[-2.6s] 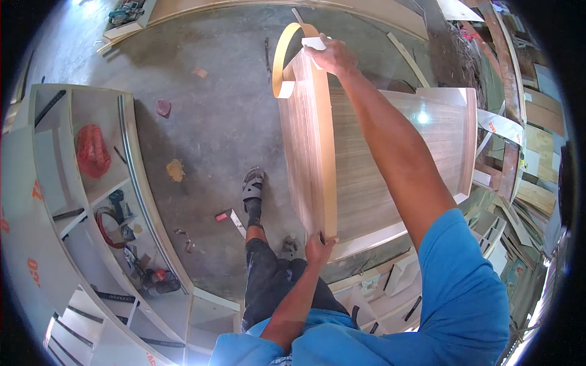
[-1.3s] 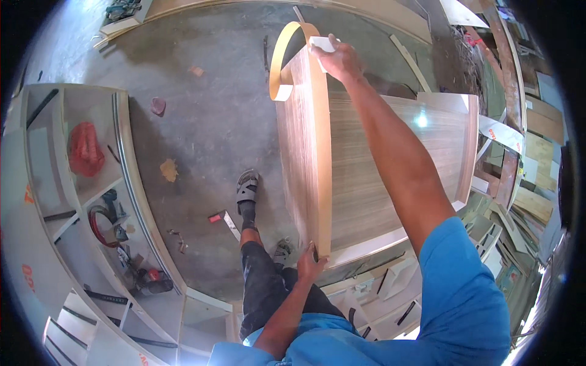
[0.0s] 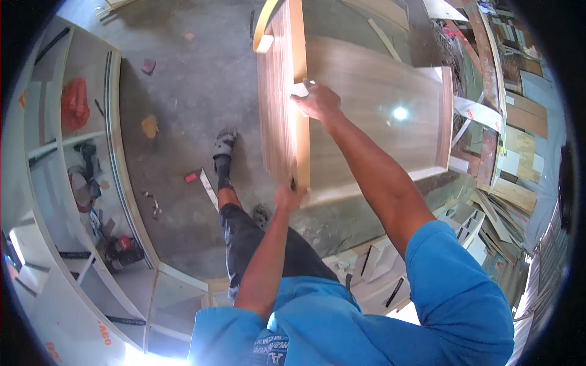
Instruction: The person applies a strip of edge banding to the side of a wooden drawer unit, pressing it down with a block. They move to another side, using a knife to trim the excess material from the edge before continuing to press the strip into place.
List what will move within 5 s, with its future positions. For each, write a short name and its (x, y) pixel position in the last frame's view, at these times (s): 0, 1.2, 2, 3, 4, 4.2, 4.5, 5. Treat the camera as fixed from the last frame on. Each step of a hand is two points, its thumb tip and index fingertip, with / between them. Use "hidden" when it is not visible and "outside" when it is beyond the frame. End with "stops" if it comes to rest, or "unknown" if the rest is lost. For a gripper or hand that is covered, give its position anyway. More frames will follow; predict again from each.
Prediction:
white pressing block: (301, 91) (319, 210) (309, 170) (301, 30) (297, 83) (303, 128) (306, 173) (305, 200)
left hand: (308, 191)/(295, 179) (268, 222)/(250, 215) (298, 199)/(290, 191) (304, 208)/(292, 206) (304, 201)/(292, 198) (302, 204)/(289, 196) (300, 214)/(291, 193) (293, 210)/(292, 190)
right hand: (290, 97)/(306, 85) (307, 220)/(325, 199) (299, 182)/(316, 162) (294, 33)/(311, 26) (288, 92)/(304, 76) (295, 137)/(310, 118) (298, 183)/(312, 160) (299, 211)/(312, 188)

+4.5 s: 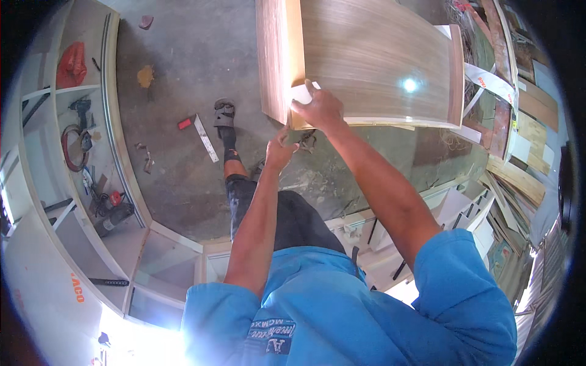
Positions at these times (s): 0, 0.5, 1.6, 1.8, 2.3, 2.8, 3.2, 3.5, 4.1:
white pressing block: (302, 93) (302, 125) outside outside outside outside (301, 26) (306, 78) (307, 128)
left hand: (298, 146)/(288, 124) (290, 144)/(290, 123) (303, 131)/(293, 138) (304, 133)/(292, 139) (304, 136)/(293, 141) (300, 133)/(289, 139) (296, 128)/(285, 138) (294, 121)/(285, 132) (276, 115)/(285, 122)
right hand: (293, 103)/(310, 81) (295, 137)/(311, 113) outside outside outside outside (296, 26)/(308, 20) (300, 85)/(313, 71) (301, 140)/(314, 115)

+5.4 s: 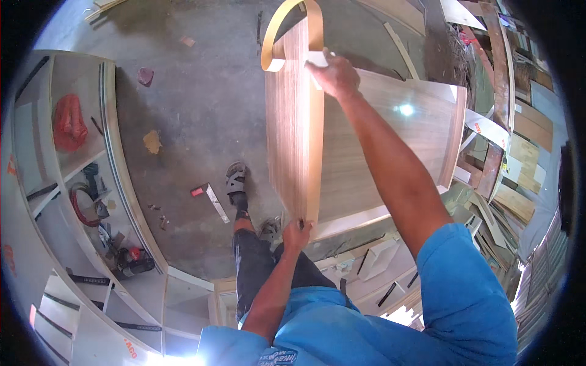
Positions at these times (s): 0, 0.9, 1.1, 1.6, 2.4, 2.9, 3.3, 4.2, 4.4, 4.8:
white pressing block: (317, 60) (316, 130) (316, 187) (311, 234) (349, 240) (336, 198) (350, 170) (341, 172) stops
left hand: (312, 223)/(303, 220) (307, 221)/(296, 217) (282, 231)/(274, 229) (239, 272)/(232, 277) (182, 248)/(182, 251) (157, 252)/(157, 253) (124, 156)/(127, 161) outside outside outside
right hand: (306, 66)/(326, 51) (306, 131)/(323, 109) (309, 190)/(325, 166) (305, 239)/(316, 218) (335, 244)/(353, 230) (328, 192)/(351, 188) (331, 142)/(345, 141) (285, 187)/(283, 194) (231, 198)/(225, 199) (243, 125)/(235, 134)

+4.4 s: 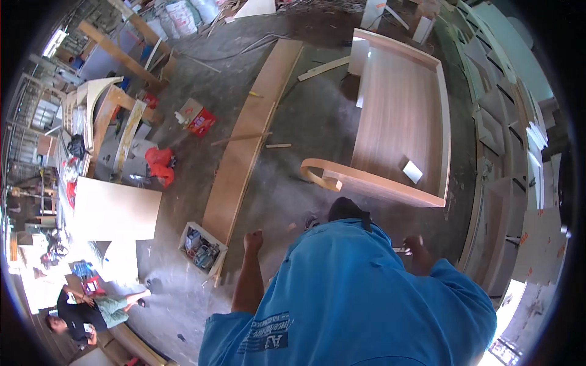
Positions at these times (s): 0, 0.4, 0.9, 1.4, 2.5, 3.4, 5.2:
left hand: (260, 232)/(260, 237) (259, 236)/(258, 239) (223, 200)/(223, 204) (224, 134)/(221, 139) (276, 34)/(271, 38) outside/(293, 3) (317, 19)/(322, 23)
right hand: (402, 240)/(400, 243) (370, 219)/(372, 224) (346, 136)/(354, 143) (326, 132)/(332, 136) (334, 64)/(332, 68) (359, 2)/(359, 3) outside

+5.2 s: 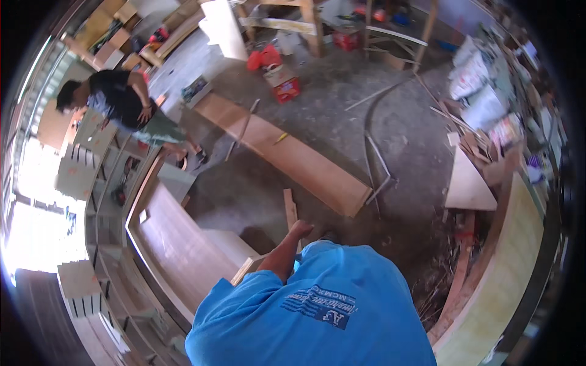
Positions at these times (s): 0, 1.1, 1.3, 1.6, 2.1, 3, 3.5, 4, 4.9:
tan edge banding strip: (154, 167) (154, 167) (154, 167) (154, 167) (154, 167) (171, 162) (171, 163) (176, 158) (177, 156)
orange and black utility knife: hidden (269, 140) (225, 140) (200, 140) (172, 147) (168, 149) (167, 149) (167, 150) (168, 154)
left hand: (313, 228)/(307, 235) (256, 245)/(261, 251) (245, 236)/(251, 242) (237, 246)/(240, 253) (171, 215)/(174, 221) (171, 148)/(169, 153) (174, 147)/(171, 156) stops
right hand: (434, 288)/(434, 291) (270, 138)/(273, 145) (233, 137)/(237, 144) (212, 139)/(215, 145) (190, 148)/(190, 156) (171, 165)/(170, 171) (165, 163)/(165, 169) (163, 163)/(163, 168) (166, 170)/(166, 174)

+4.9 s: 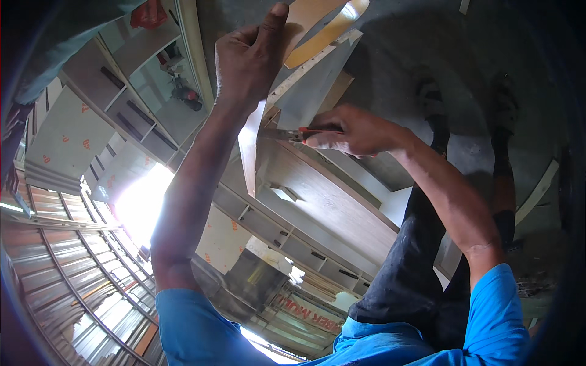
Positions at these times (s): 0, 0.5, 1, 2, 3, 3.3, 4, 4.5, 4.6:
tan edge banding strip: (298, 23) (303, 26) (315, 21) (314, 28) (301, 37) (304, 37) (251, 76) (251, 117) (253, 100)
orange and black utility knife: (309, 135) (317, 122) (306, 119) (337, 152) (294, 124) (323, 183) (336, 82) (377, 106) (326, 102)
left hand: (280, 9)/(283, 38) (280, 11)/(287, 41) (297, 12)/(297, 33) (290, 11)/(286, 46) (289, 1)/(296, 36) (288, 5)/(291, 41) (207, 133)/(216, 129) (225, 160)/(209, 133) (240, 128)/(214, 100)
right hand: (314, 150)/(316, 147) (306, 114)/(312, 127) (269, 121)/(288, 123) (323, 160)/(334, 159) (285, 130)/(303, 131) (320, 184)/(330, 175) (305, 106)/(334, 103) (328, 92)/(355, 83) (285, 95)/(308, 77)

